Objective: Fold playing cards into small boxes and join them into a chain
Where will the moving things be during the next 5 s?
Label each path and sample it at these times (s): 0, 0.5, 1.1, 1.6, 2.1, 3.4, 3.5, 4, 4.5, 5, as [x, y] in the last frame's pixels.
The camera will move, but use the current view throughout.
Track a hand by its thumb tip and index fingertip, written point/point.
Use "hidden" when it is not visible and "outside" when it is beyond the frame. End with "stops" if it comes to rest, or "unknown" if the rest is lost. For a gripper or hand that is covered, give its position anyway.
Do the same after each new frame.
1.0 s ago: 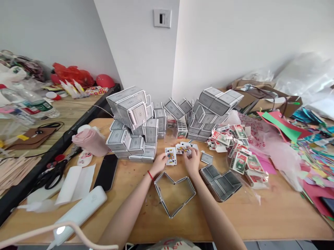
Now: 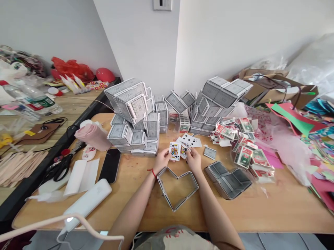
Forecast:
face playing card: [175, 151] [177, 153] [179, 158] [181, 156] [179, 159] stops
spade playing card: [185, 151] [184, 153] [183, 155] [182, 155] [180, 157] stops
left hand: [174, 154]/[175, 148] [178, 157]/[175, 152] [175, 156]/[177, 154] [176, 160]/[176, 152] [174, 156]/[175, 155] [175, 157]/[174, 153] [174, 157]/[174, 154] [174, 157]/[174, 155] [174, 157]/[174, 155] [173, 158]/[176, 156]
right hand: [186, 150]/[185, 150] [186, 153]/[185, 154] [184, 156]/[184, 154] [188, 154]/[187, 154] [185, 157]/[185, 155] [184, 157]/[183, 157] [184, 157]/[183, 157] [183, 156]/[184, 160] stops

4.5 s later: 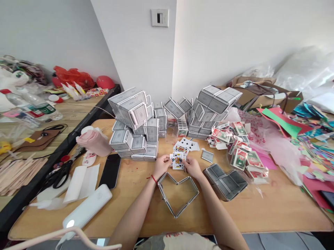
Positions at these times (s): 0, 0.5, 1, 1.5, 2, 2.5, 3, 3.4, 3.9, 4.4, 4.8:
heart-shaped chain of folded cards: [178, 194] [178, 194] [178, 194] [178, 194] [178, 194] [178, 194] [178, 194] [178, 194] [178, 194] [175, 202] [175, 203]
left hand: [173, 161]/[173, 159] [173, 161]/[175, 160] [173, 160]/[176, 160] [175, 161]/[177, 159] [177, 160]/[173, 160] [172, 156]/[171, 160] [171, 154]/[171, 163] [172, 159]/[171, 164] stops
right hand: [182, 160]/[182, 163] [181, 160]/[180, 163] [181, 159]/[181, 163] [181, 159]/[181, 163] [180, 160]/[180, 163] [177, 159]/[178, 161] [178, 159]/[179, 163] [179, 158]/[179, 163] [180, 159]/[178, 160] [184, 154]/[177, 157] [180, 156]/[173, 157]

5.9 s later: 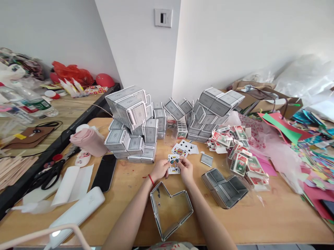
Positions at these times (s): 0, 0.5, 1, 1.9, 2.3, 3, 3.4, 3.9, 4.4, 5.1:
face playing card: [174, 165] [174, 164] [172, 163] [173, 161] [173, 162] [172, 164] [172, 165] [171, 168] stops
spade playing card: [174, 164] [174, 163] [172, 162] [173, 161] [173, 161] [172, 164] [172, 165] [171, 168] stops
left hand: [172, 163]/[169, 170] [173, 162]/[169, 169] [168, 157]/[168, 155] [169, 160]/[169, 152] [169, 160]/[169, 153] [169, 160]/[170, 156] [168, 160]/[169, 158] [166, 162]/[167, 163] [166, 163]/[168, 164] [171, 163]/[174, 163]
right hand: [178, 162]/[176, 159] [178, 158]/[178, 162] [177, 159]/[176, 155] [178, 159]/[178, 153] [177, 160]/[175, 159] [176, 160]/[174, 158] [176, 160]/[173, 156] [177, 163]/[173, 161] [174, 162]/[172, 168] [175, 163]/[171, 168]

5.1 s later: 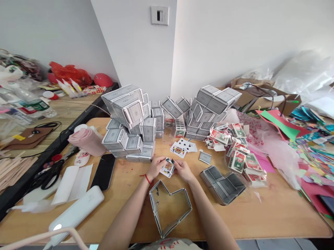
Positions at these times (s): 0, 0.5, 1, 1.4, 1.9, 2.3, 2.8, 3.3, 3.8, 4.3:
face playing card: [168, 168] [167, 167] [170, 162] [171, 159] [168, 162] [170, 164] [170, 161] [168, 161] [169, 163] [168, 165]
spade playing card: [168, 168] [167, 167] [170, 162] [171, 159] [168, 162] [170, 164] [170, 161] [168, 161] [169, 163] [168, 165]
left hand: [169, 162]/[172, 162] [170, 160]/[171, 161] [169, 158]/[169, 162] [169, 160]/[167, 161] [166, 155]/[166, 159] [169, 157]/[170, 160] [164, 156]/[169, 155] [165, 159]/[167, 157] [165, 159]/[168, 158] [164, 160]/[167, 161]
right hand: [173, 162]/[169, 166] [171, 164]/[167, 164] [176, 159]/[174, 160] [178, 160]/[177, 163] [174, 161]/[174, 163] [172, 159]/[172, 164] [172, 160]/[171, 157] [172, 158]/[173, 158] [172, 158]/[173, 158] [170, 158]/[169, 161]

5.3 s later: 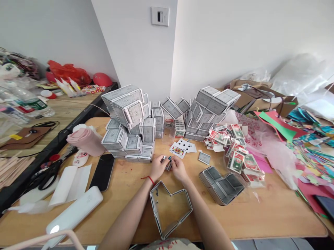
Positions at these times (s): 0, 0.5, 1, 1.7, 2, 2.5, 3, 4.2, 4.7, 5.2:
face playing card: [169, 164] [168, 164] [168, 161] [170, 159] [169, 160] [170, 161] [165, 152] [171, 160] stops
spade playing card: [169, 164] [168, 164] [169, 161] [171, 161] [171, 160] [171, 162] [180, 158] [174, 161] stops
left hand: [168, 159]/[170, 159] [168, 157]/[169, 161] [165, 154]/[166, 161] [166, 159]/[168, 151] [165, 157]/[166, 155] [166, 158]/[169, 155] [165, 158]/[164, 157] [172, 168]/[171, 168] [171, 167]/[173, 164] [172, 169]/[172, 170]
right hand: [170, 160]/[170, 162] [171, 161]/[170, 163] [168, 161]/[169, 160] [174, 161]/[171, 155] [175, 160]/[170, 156] [174, 162]/[171, 156] [185, 156]/[181, 152] [175, 160]/[175, 154] stops

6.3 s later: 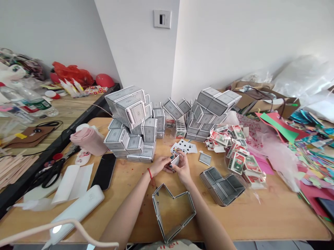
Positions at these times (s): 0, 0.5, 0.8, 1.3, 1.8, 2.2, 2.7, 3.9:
left hand: [173, 159]/[173, 164] [170, 162]/[167, 158] [174, 168]/[172, 156] [174, 169]/[172, 156] [174, 169]/[173, 156] [173, 168]/[172, 156] [171, 166]/[170, 155] [169, 166]/[170, 155]
right hand: [172, 166]/[179, 152] [176, 160]/[178, 152] [178, 162]/[178, 152] [177, 164]/[177, 153] [178, 164]/[178, 153] [178, 164]/[176, 153] [175, 161]/[173, 156] [176, 161]/[173, 162]

